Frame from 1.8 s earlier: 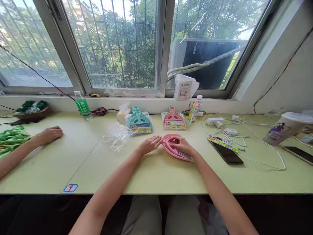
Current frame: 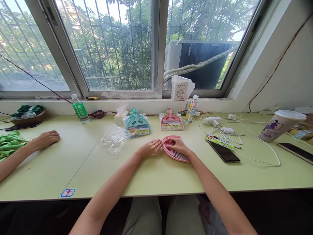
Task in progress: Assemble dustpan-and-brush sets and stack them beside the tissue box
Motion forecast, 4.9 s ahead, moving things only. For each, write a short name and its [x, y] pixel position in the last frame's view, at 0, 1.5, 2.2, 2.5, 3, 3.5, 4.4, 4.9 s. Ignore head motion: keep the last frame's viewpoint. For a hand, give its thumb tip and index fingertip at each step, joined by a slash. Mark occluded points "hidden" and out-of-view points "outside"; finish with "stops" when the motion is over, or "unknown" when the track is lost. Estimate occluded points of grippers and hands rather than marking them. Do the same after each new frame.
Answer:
pink dustpan-and-brush set: [175, 149] [170, 147] [164, 143] [164, 143] [163, 143] [161, 142] [161, 139] [157, 136]
colorful paper label: [220, 142] [220, 142] [219, 142] [209, 137] [179, 136] [177, 138] [179, 137] [164, 135]
left hand: [158, 146]/[164, 145] [164, 145]/[163, 136] [156, 138]/[157, 133] [157, 139]/[155, 133] [158, 137]/[155, 132] [156, 137]/[152, 129] [157, 139]/[156, 133] [155, 135]/[152, 131]
right hand: [166, 146]/[164, 143] [168, 138]/[166, 136] [199, 139]/[201, 135] [194, 138]/[192, 135] [184, 137]/[185, 134] [177, 140]/[173, 136] [179, 137]/[178, 134] [161, 142]/[162, 132]

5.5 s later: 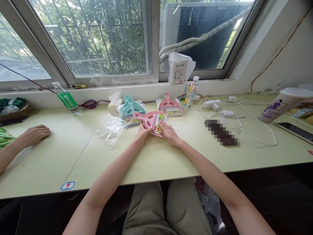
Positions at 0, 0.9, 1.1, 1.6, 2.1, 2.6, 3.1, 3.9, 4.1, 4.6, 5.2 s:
pink dustpan-and-brush set: [153, 122] [153, 121] [156, 122] [156, 122] [157, 122] [163, 117] [163, 119] [158, 124] [161, 124] [159, 124] [158, 121]
colorful paper label: [159, 123] [160, 123] [162, 124] [164, 124] [165, 123] [171, 120] [170, 122] [163, 125] [166, 126] [162, 125] [162, 123]
clear plastic bag: [111, 130] [111, 130] [111, 130] [111, 130] [111, 130] [109, 132] [114, 127] [124, 120] [125, 121] [141, 114] [149, 112]
left hand: [155, 128]/[149, 119] [155, 128]/[148, 119] [157, 128]/[150, 119] [157, 129]/[150, 118] [159, 129]/[152, 118] [131, 115]/[125, 108] [127, 122]/[121, 111] [138, 125]/[139, 120] [139, 123]/[139, 116] [149, 126]/[153, 117] [156, 127]/[157, 117]
right hand: [158, 131]/[157, 122] [160, 126]/[162, 116] [165, 122]/[167, 116] [164, 125]/[164, 122] [164, 126]/[164, 123] [169, 122]/[169, 119] [168, 124]/[169, 121] [165, 126]/[166, 122] [166, 126]/[168, 123] [164, 126]/[164, 122] [165, 125]/[165, 121]

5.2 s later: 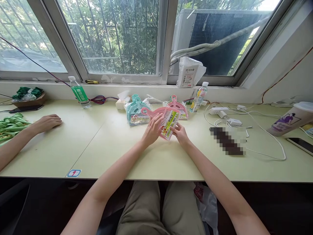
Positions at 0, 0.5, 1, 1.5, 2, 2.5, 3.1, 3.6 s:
pink dustpan-and-brush set: [164, 121] [166, 118] [168, 116] [167, 117] [168, 118] [167, 117] [166, 118] [162, 120]
clear plastic bag: [156, 112] [162, 111] [167, 113] [167, 115] [167, 117] [168, 118] [167, 119] [164, 123]
left hand: [161, 127]/[163, 117] [148, 117]/[135, 111] [168, 128]/[169, 123] [170, 130]/[168, 124] [170, 130]/[170, 126] [167, 127]/[165, 119] [166, 128]/[165, 124] [159, 127]/[159, 123]

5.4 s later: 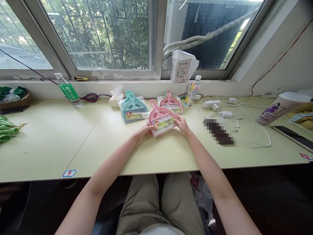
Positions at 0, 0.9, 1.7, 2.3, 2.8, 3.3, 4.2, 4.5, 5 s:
pink dustpan-and-brush set: [161, 119] [161, 115] [170, 103] stops
colorful paper label: [163, 123] [161, 120] [171, 110] stops
clear plastic bag: [161, 121] [161, 116] [170, 105] stops
teal dustpan: [134, 108] [134, 108] [134, 108] [137, 111] [140, 112] [150, 112] [147, 112] [149, 112] [152, 114]
teal hand brush: [134, 109] [134, 109] [134, 109] [138, 112] [141, 112] [150, 112] [148, 112] [150, 112] [153, 114]
colorful paper label: [135, 116] [135, 116] [135, 116] [140, 117] [142, 118] [152, 119] [151, 117] [153, 118] [157, 119]
clear plastic bag: [134, 111] [134, 111] [134, 111] [138, 113] [141, 114] [151, 114] [148, 114] [150, 115] [153, 116]
left hand: [158, 128]/[158, 119] [153, 122]/[152, 118] [126, 117]/[122, 115] [130, 116]/[127, 113] [132, 114]/[130, 112] unknown

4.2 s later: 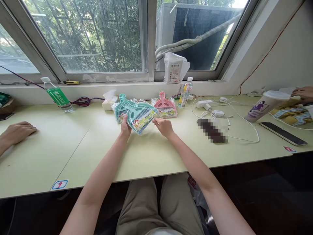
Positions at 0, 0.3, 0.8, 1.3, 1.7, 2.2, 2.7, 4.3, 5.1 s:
teal dustpan: [141, 116] [143, 116] [147, 117] [146, 120] [147, 125] [153, 117] [152, 117] [156, 132] [155, 133]
teal hand brush: [142, 116] [144, 116] [147, 117] [147, 120] [148, 125] [153, 117] [152, 117] [157, 133] [156, 133]
colorful paper label: [145, 120] [147, 121] [151, 122] [151, 123] [152, 127] [158, 119] [156, 117] [212, 127] hidden
clear plastic bag: [143, 117] [145, 118] [147, 119] [138, 116] [127, 116] [106, 118] [105, 126] stops
left hand: [127, 114]/[130, 112] [130, 115]/[133, 114] [134, 116]/[138, 116] [126, 113]/[129, 112] [137, 117]/[136, 117] [106, 118]/[98, 117] [140, 116]/[141, 114] [150, 123]/[150, 128] [149, 124]/[150, 128]
right hand: [153, 121]/[154, 125] [154, 117]/[154, 119] [154, 119]/[158, 115] [154, 120]/[157, 114] [154, 124]/[154, 116] [161, 117]/[163, 111] [160, 116]/[161, 113] [200, 119]/[198, 118] [205, 129]/[216, 122]

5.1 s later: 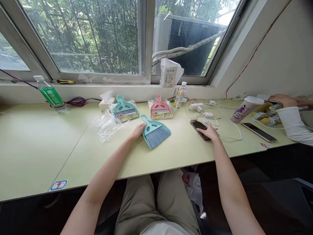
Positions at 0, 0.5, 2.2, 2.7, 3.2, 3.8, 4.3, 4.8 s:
teal dustpan: [155, 132] [155, 131] [152, 136] [146, 130] [148, 131] [161, 136] stops
teal hand brush: [155, 133] [155, 132] [151, 133] [175, 129] [174, 133] [163, 133] [162, 136] [163, 136]
left hand: [148, 124]/[149, 128] [149, 124]/[149, 128] [146, 123]/[148, 128] [136, 121]/[137, 127] [136, 124]/[135, 129] [150, 131]/[148, 136] [146, 131]/[150, 129] [145, 131]/[149, 130]
right hand: [197, 129]/[207, 123] [196, 130]/[206, 126] [153, 121]/[152, 126] [173, 113]/[172, 118] [169, 129]/[170, 124] [159, 129]/[158, 123] [155, 132]/[154, 126] [154, 132]/[153, 126]

